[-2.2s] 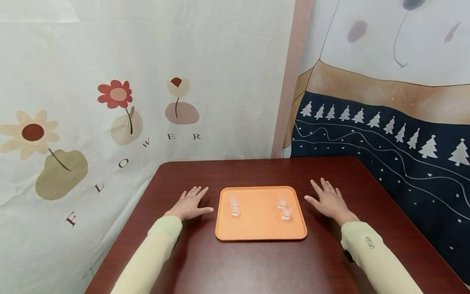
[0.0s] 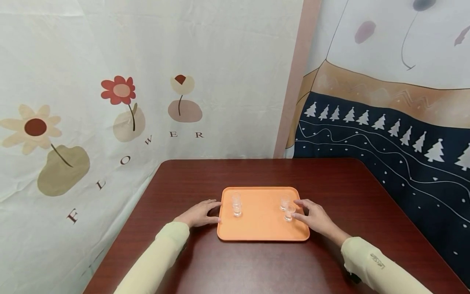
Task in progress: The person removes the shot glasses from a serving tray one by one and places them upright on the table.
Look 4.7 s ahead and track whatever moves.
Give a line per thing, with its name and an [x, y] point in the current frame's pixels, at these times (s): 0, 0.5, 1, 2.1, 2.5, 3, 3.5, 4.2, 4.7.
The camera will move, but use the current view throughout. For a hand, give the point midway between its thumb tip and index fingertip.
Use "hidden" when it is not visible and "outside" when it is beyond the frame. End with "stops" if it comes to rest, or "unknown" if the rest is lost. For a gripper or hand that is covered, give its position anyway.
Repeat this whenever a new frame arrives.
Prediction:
clear shot glass: [289, 214] [289, 213] [290, 213] [304, 198] [307, 190] [311, 182] [311, 185] stops
right hand: [286, 208] [283, 212] [283, 213] [297, 197] [301, 189] [306, 181] [306, 184] [306, 185] [310, 182]

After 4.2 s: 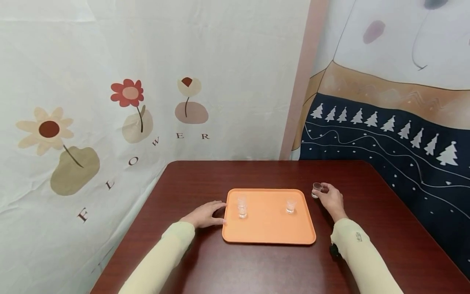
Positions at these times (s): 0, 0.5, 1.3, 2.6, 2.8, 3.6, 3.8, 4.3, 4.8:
right hand: [313, 187] [317, 185] [319, 176] [292, 200] [290, 204] [284, 206] [284, 207] [284, 205] [288, 200]

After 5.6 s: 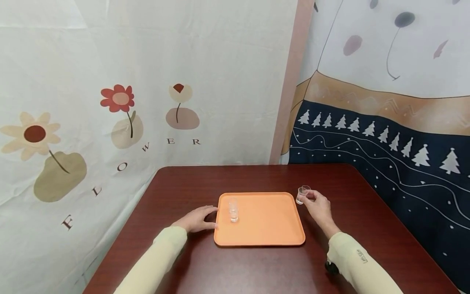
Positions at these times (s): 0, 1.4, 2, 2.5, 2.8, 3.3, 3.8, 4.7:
right hand: [296, 195] [305, 199] [305, 199] [310, 191] [308, 186] [291, 185] [265, 200] [235, 210]

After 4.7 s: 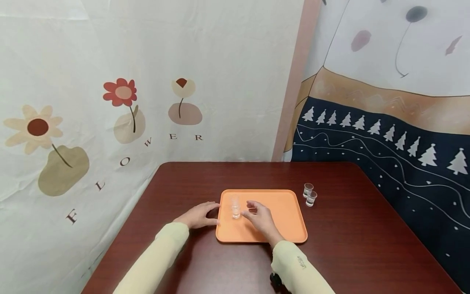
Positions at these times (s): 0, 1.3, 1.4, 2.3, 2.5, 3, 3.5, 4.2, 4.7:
clear shot glass: [236, 212] [236, 212] [236, 212] [250, 210] [255, 206] [274, 199] [295, 197] [313, 206] [313, 207]
right hand: [237, 207] [229, 209] [229, 210] [242, 206] [247, 203] [267, 197] [289, 196] [310, 203] [309, 205]

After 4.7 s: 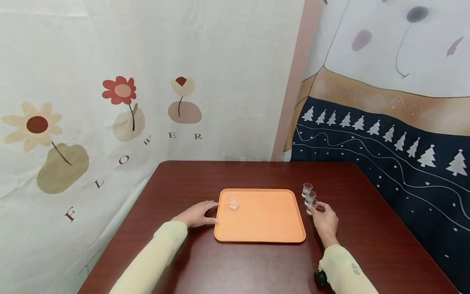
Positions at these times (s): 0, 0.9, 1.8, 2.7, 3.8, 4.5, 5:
clear shot glass: [234, 203] [234, 203] [234, 203] [234, 203] [236, 202] [248, 198] [269, 199]
right hand: [308, 205] [308, 190] [261, 188] [231, 198] [228, 201] [241, 197] [261, 198]

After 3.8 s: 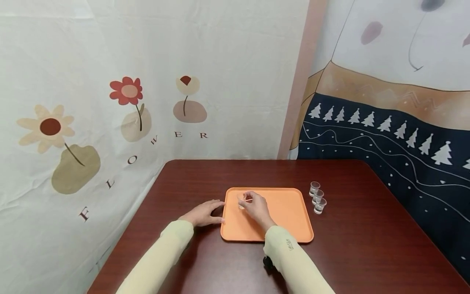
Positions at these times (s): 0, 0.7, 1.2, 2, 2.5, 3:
clear shot glass: [242, 201] [254, 197] [275, 198] [305, 205] [319, 212] [324, 214]
right hand: [234, 200] [246, 196] [267, 197] [297, 205] [312, 211] [318, 214]

